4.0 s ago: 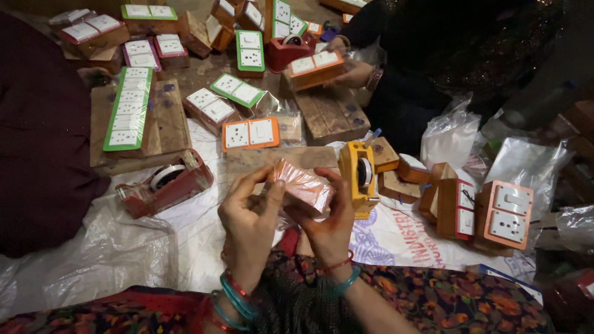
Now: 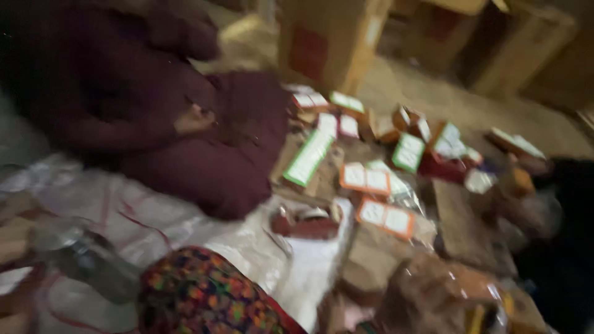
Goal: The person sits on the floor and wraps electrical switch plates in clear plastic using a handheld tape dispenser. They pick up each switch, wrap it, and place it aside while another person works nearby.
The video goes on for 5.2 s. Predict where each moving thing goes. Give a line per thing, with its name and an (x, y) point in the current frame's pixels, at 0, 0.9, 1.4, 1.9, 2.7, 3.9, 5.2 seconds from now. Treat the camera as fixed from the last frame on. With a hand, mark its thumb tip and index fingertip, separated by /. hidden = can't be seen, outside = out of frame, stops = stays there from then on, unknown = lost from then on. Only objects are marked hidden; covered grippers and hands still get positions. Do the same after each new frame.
long orange switch box in clear plastic: (445, 288) (449, 301) (422, 296) (448, 303) (453, 307) outside (376, 276)
left hand: (453, 297)/(454, 287) (429, 299)/(422, 261) (438, 302)/(417, 251) (446, 301)/(449, 280) (401, 324)/(398, 278) (356, 271)/(360, 278) (384, 273)/(385, 269)

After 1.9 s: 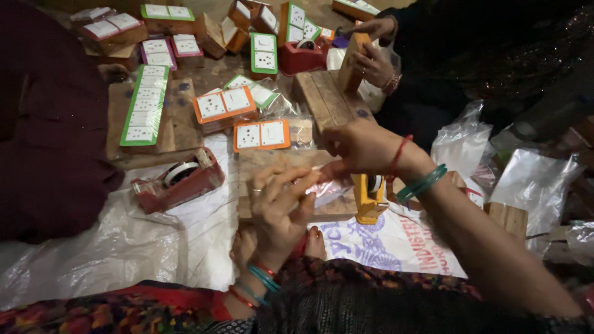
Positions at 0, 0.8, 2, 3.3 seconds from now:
long orange switch box in clear plastic: (320, 189) (340, 181) (429, 171) (263, 194)
left hand: (316, 190)/(312, 169) (306, 218)/(288, 182) (256, 193)/(265, 197) (268, 188)/(273, 181)
right hand: (321, 174)/(333, 151) (316, 207)/(318, 195) (466, 198)/(456, 179) (293, 234)/(300, 190)

